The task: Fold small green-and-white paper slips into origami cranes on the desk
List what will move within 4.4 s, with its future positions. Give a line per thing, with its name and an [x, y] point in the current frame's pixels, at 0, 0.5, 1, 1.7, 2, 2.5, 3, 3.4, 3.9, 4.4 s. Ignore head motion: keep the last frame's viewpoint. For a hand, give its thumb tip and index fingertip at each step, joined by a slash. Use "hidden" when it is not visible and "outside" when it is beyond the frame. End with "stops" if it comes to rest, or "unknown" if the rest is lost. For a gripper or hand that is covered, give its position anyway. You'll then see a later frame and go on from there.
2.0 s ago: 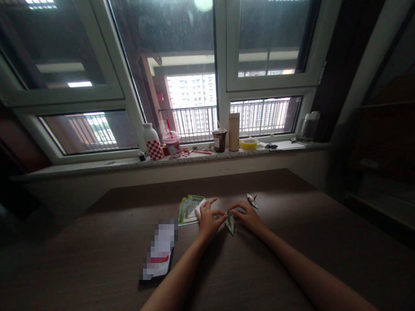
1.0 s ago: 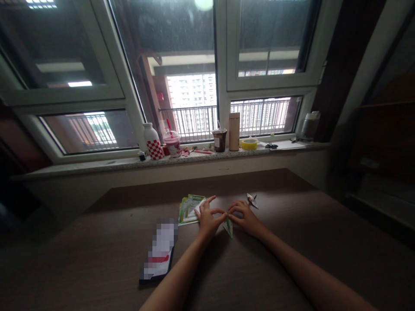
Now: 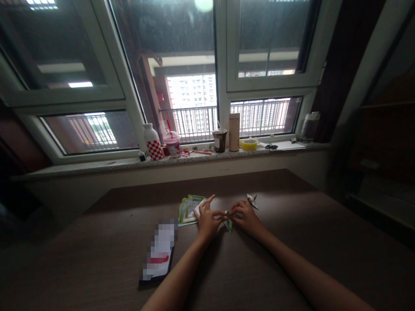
left hand: [226, 219]/[227, 215] [224, 217]/[225, 219] [225, 219]/[226, 219] [227, 214]/[226, 215] [227, 216]/[227, 212] [223, 217]/[224, 215] [225, 219]/[224, 218] [228, 222]/[224, 218] [230, 229]/[225, 220] [226, 223]/[224, 218]
right hand: [229, 216]/[229, 216] [233, 220]/[231, 222] [231, 217]/[230, 216] [227, 216]/[227, 214] [227, 215]/[227, 214] [230, 216]/[227, 214] [229, 217]/[227, 215] [229, 221]/[228, 216] [230, 223]/[228, 216] [231, 228]/[228, 217]

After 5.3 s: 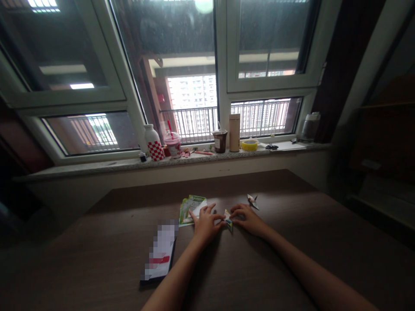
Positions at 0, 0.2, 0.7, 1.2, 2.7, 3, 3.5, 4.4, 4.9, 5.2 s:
left hand: [225, 224]/[226, 218] [224, 221]/[225, 218] [223, 216]/[224, 214] [224, 217]/[226, 216] [226, 217]/[226, 215] [227, 217]/[226, 216] [227, 217]/[227, 213] [224, 219]/[225, 215] [227, 218]/[225, 215] [228, 217]/[226, 216]

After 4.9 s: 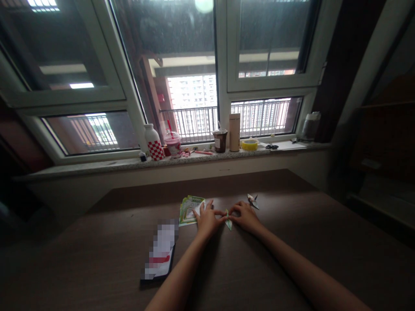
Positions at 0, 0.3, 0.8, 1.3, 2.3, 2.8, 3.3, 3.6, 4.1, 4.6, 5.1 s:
right hand: [228, 217]/[229, 215] [227, 217]/[229, 214] [230, 217]/[229, 214] [231, 218]/[229, 215] [232, 227]/[229, 216] [232, 223]/[230, 217] [234, 220]/[226, 218] stops

